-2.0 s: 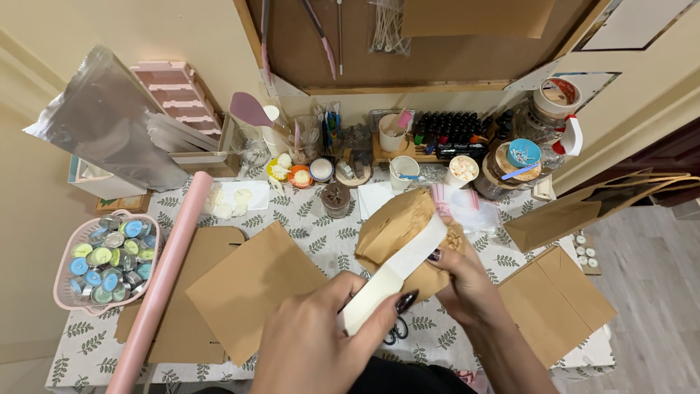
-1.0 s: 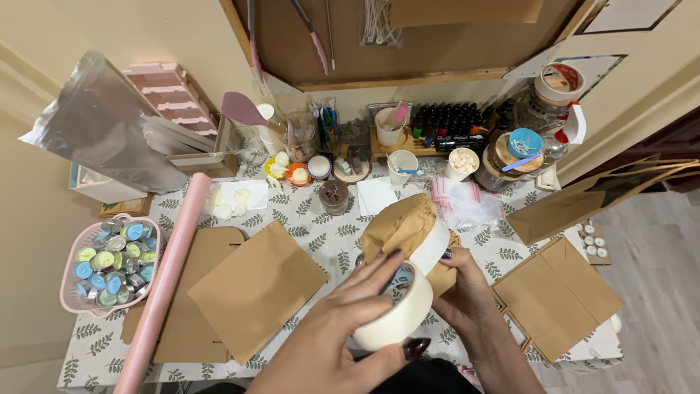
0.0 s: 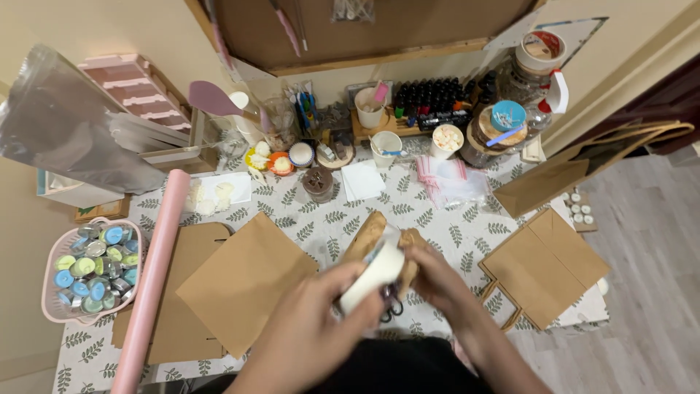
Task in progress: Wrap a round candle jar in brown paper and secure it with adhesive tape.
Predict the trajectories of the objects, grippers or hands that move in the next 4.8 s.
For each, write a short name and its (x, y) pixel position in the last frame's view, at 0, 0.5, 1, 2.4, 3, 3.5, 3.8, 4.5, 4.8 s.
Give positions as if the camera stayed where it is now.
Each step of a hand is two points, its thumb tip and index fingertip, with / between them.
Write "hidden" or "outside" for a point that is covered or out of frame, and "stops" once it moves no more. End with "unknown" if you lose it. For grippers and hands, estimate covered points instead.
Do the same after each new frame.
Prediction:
white masking tape roll: (372, 279) (416, 232) (419, 224) (416, 240) (415, 243) (415, 239) (411, 249) (401, 186) (362, 192)
round glass candle jar: (385, 254) (407, 259) (410, 251) (409, 263) (406, 265) hidden hidden hidden hidden
creased brown paper sheet: (370, 243) (406, 260) (409, 253) (409, 263) (405, 266) (398, 273) (403, 267) (402, 256) (399, 251)
left hand: (381, 299)/(380, 286) (404, 217)/(413, 231) (407, 204)/(418, 218) (401, 213)/(412, 230) (400, 215)/(410, 234) (403, 217)/(411, 236) (398, 229)/(406, 246) (387, 165)/(395, 177) (338, 179)/(347, 188)
right hand: (403, 252)/(395, 244) (418, 243)/(409, 237) (416, 230)/(433, 231) (395, 274)/(423, 229) (411, 279)/(419, 233) (393, 263)/(423, 221) (399, 273)/(420, 232) (398, 265)/(426, 236) (399, 265)/(425, 236)

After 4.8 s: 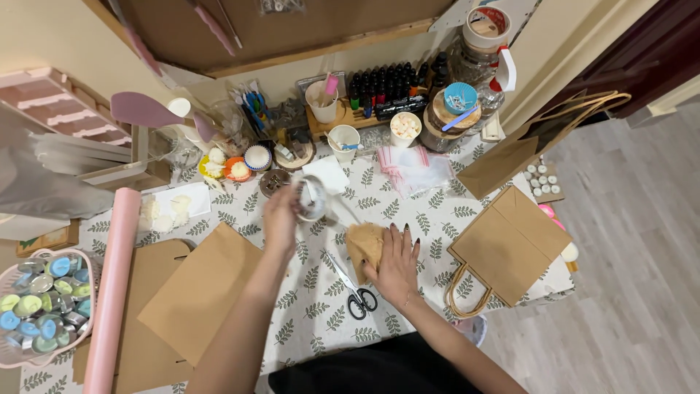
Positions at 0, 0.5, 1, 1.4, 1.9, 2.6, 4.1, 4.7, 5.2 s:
white masking tape roll: (310, 198) (250, 200) (261, 256) (306, 275) (295, 274) stops
round glass candle jar: hidden hidden (379, 257) (381, 263) (380, 254) (350, 243) (352, 233) hidden hidden
creased brown paper sheet: (365, 248) (350, 243) (366, 230) (367, 233) (361, 226) (415, 218) (359, 283) (358, 241) (352, 237)
crumpled brown paper piece: hidden hidden hidden (401, 260) (400, 267) (399, 277) hidden (406, 281) (406, 281)
left hand: (291, 184)/(303, 192) (210, 192)/(227, 192) (271, 275)/(264, 264) (334, 291)/(324, 271) (386, 274)/(363, 237) (358, 264)/(339, 227) (313, 289)/(322, 289) (316, 252)/(318, 257) (318, 235)/(318, 236)
right hand: (367, 263)/(390, 230) (367, 263)/(388, 229) (383, 239)/(412, 221) (407, 237)/(409, 236) (397, 258)/(387, 231) (429, 253)/(424, 254) (408, 308)/(396, 293) (399, 234)/(391, 239) (385, 228)/(385, 241)

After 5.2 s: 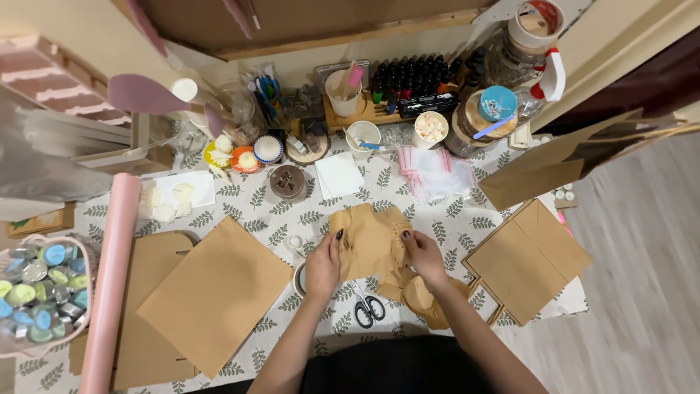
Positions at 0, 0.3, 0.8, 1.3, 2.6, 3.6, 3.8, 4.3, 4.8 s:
round glass candle jar: hidden hidden hidden hidden (371, 320) (357, 388) (355, 390) (291, 363) (248, 340)
creased brown paper sheet: (370, 241) (371, 238) (384, 238) (376, 243) (369, 292) (359, 349) (358, 352) (287, 331) (248, 302)
left hand: (336, 238)/(336, 238) (343, 229)/(323, 213) (391, 258)/(383, 222) (393, 262)/(368, 219) (384, 323)/(376, 281) (363, 374)/(373, 340) (364, 378)/(370, 342) (289, 333)/(299, 311) (251, 295)/(271, 278)
right hand: (406, 235)/(404, 248) (415, 227)/(423, 219) (387, 244)/(386, 216) (376, 257)/(384, 217) (384, 310)/(384, 267) (379, 385)/(372, 349) outside/(366, 370) (304, 341)/(297, 302) (270, 315)/(263, 261)

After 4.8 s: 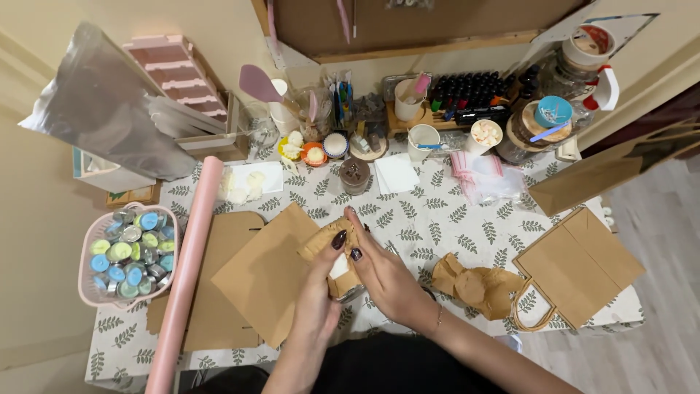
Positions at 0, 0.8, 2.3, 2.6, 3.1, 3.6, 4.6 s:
white masking tape roll: (366, 258) (367, 260) (418, 291) (421, 290) (417, 311) (438, 282) (423, 332)
round glass candle jar: (342, 274) (290, 277) (357, 335) (356, 333) (355, 328) (357, 319) (370, 347)
creased brown paper sheet: (331, 252) (281, 261) (354, 314) (351, 311) (352, 306) (352, 297) (370, 320)
left hand: (335, 245)/(347, 236) (271, 258)/(283, 241) (346, 309)/(360, 278) (349, 309)/(368, 280) (347, 300)/(367, 283) (348, 291)/(368, 282) (370, 328)/(391, 299)
right hand: (359, 256)/(354, 210) (380, 278)/(375, 273) (472, 311)/(464, 300) (439, 291)/(439, 291) (407, 317)/(393, 277) (447, 259)/(439, 236) (443, 346)/(407, 321)

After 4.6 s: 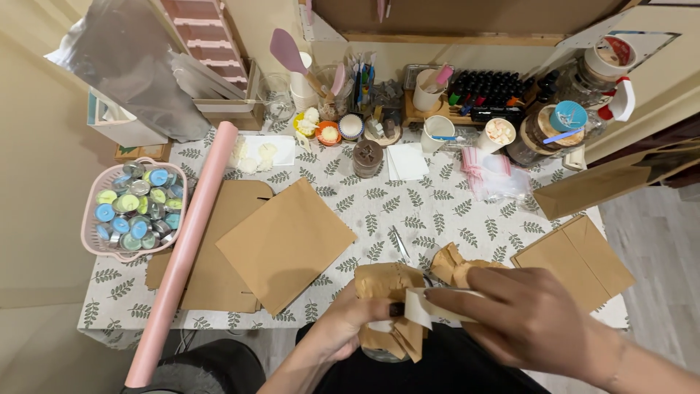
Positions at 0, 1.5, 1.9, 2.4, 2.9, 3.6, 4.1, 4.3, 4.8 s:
white masking tape roll: (454, 304) (453, 298) (455, 299) (480, 296) (467, 273) (452, 268) (422, 264) (430, 270) (446, 264)
round glass candle jar: (388, 323) (396, 324) (399, 327) (387, 328) (396, 326) (411, 330) (451, 342) (453, 349) (457, 354)
creased brown paper sheet: (389, 298) (400, 300) (402, 300) (388, 300) (397, 304) (410, 309) (453, 326) (464, 340) (471, 342)
left hand: (392, 303)/(409, 280) (400, 327)/(423, 283) (382, 304)/(408, 285) (378, 312)/(403, 285) (386, 333)/(406, 294) (389, 346)/(419, 254) (441, 377)/(424, 222) (449, 392)/(458, 233) outside/(465, 237)
right hand: (467, 324)/(436, 295) (467, 313)/(391, 303) (466, 314)/(397, 306) (474, 318)/(467, 291) (449, 300)/(451, 294) (452, 305)/(444, 290) (459, 307)/(433, 289) (467, 317)/(444, 305) (469, 289)/(443, 290)

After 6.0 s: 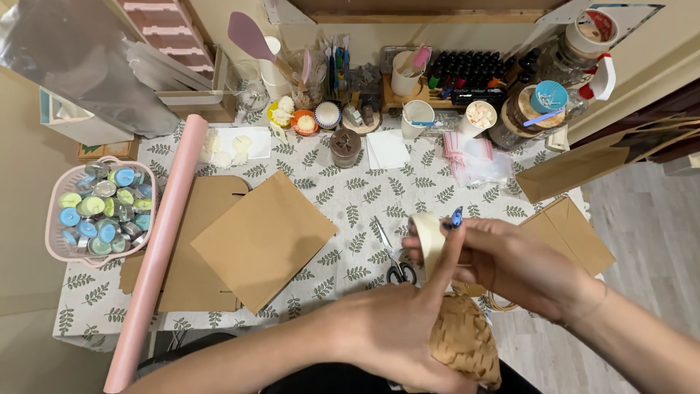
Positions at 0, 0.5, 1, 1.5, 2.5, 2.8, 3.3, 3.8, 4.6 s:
white masking tape roll: (430, 246) (407, 239) (431, 237) (419, 234) (418, 234) (425, 238) (446, 225) (450, 211) (472, 238)
round glass candle jar: (451, 350) (441, 340) (441, 340) (442, 346) (443, 338) (441, 338) (437, 338) stops
creased brown paper sheet: (462, 339) (450, 325) (447, 325) (453, 330) (451, 319) (449, 319) (445, 319) (447, 319) (438, 320)
left hand: (463, 391)/(438, 229) (453, 372)/(421, 224) (454, 377)/(391, 216) (460, 384)/(433, 326) (459, 339)/(458, 309) (457, 339)/(460, 294) (453, 334)/(469, 307) (454, 340)/(465, 326) (441, 334)/(458, 310)
right hand: (464, 235)/(447, 256) (439, 267)/(416, 256) (451, 237)/(434, 229) (444, 241)/(425, 226) (457, 254)/(433, 236) (449, 264)/(413, 241) (453, 288)/(421, 221) (449, 272)/(436, 175) (463, 308)/(470, 194)

